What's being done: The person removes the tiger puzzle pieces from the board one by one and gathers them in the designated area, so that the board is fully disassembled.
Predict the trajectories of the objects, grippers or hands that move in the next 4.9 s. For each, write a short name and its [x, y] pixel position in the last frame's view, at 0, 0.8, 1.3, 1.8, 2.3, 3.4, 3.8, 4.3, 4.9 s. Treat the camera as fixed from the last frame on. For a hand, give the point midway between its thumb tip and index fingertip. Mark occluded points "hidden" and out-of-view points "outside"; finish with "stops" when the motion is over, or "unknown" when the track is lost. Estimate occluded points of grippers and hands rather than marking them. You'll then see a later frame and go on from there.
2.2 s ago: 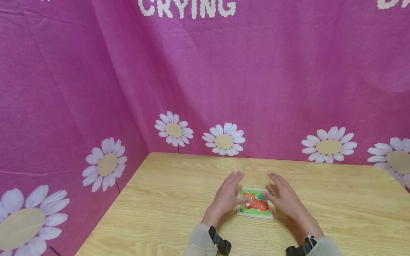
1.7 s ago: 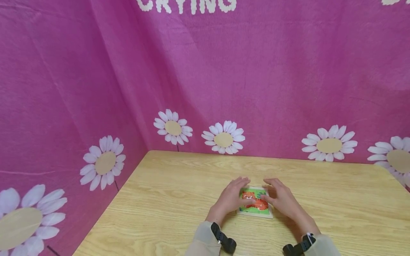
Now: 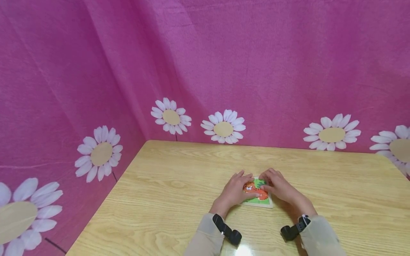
green leaf puzzle piece: [261, 183] [260, 183] [260, 184] [261, 183] [262, 183] [262, 184] [264, 183] [270, 184] [277, 185]
right hand: [260, 180] [260, 180] [260, 180] [261, 178] [261, 178] [264, 177] [265, 176] [271, 176] [277, 177]

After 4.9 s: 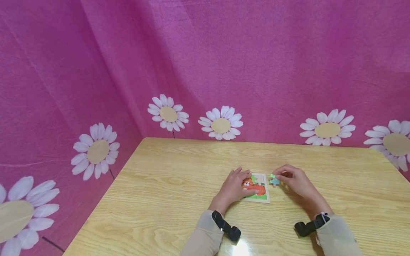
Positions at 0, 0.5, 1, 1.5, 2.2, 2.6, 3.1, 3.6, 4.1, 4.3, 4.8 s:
right hand: [274, 173] [281, 173] [279, 173] [278, 174] [277, 174] [275, 174] [266, 178] [259, 183] stops

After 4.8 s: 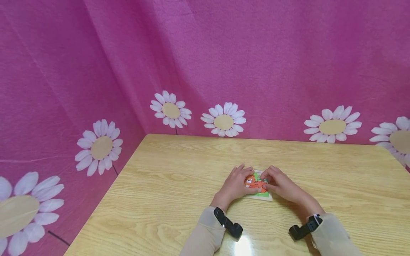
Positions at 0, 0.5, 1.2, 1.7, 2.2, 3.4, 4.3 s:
orange tiger back puzzle piece: [263, 184] [262, 184] [262, 184] [262, 183] [262, 185] [263, 183] [274, 182]
right hand: [262, 180] [263, 179] [263, 179] [263, 179] [263, 179] [264, 177] [275, 176]

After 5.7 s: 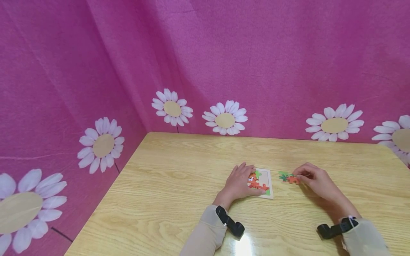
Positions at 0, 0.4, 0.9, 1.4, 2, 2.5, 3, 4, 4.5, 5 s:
right hand: [293, 173] [298, 173] [298, 172] [298, 171] [296, 172] [295, 170] [285, 173] [266, 183] stops

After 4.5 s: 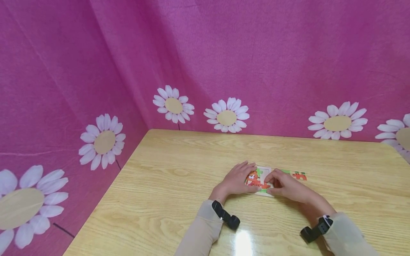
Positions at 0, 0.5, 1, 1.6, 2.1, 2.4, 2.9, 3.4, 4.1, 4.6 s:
orange and green corner puzzle piece: [265, 188] [265, 187] [266, 187] [266, 187] [269, 186] [271, 186] [278, 185] [285, 183] [296, 182] [303, 181]
right hand: [266, 184] [266, 183] [267, 183] [268, 180] [270, 178] [273, 178] [279, 177] [287, 176] [296, 174] [302, 173]

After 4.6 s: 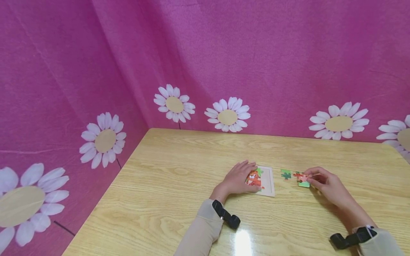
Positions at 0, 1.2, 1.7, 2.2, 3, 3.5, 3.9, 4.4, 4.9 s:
orange and green corner puzzle piece: [304, 181] [315, 180] stops
right hand: [303, 173] [314, 171] stops

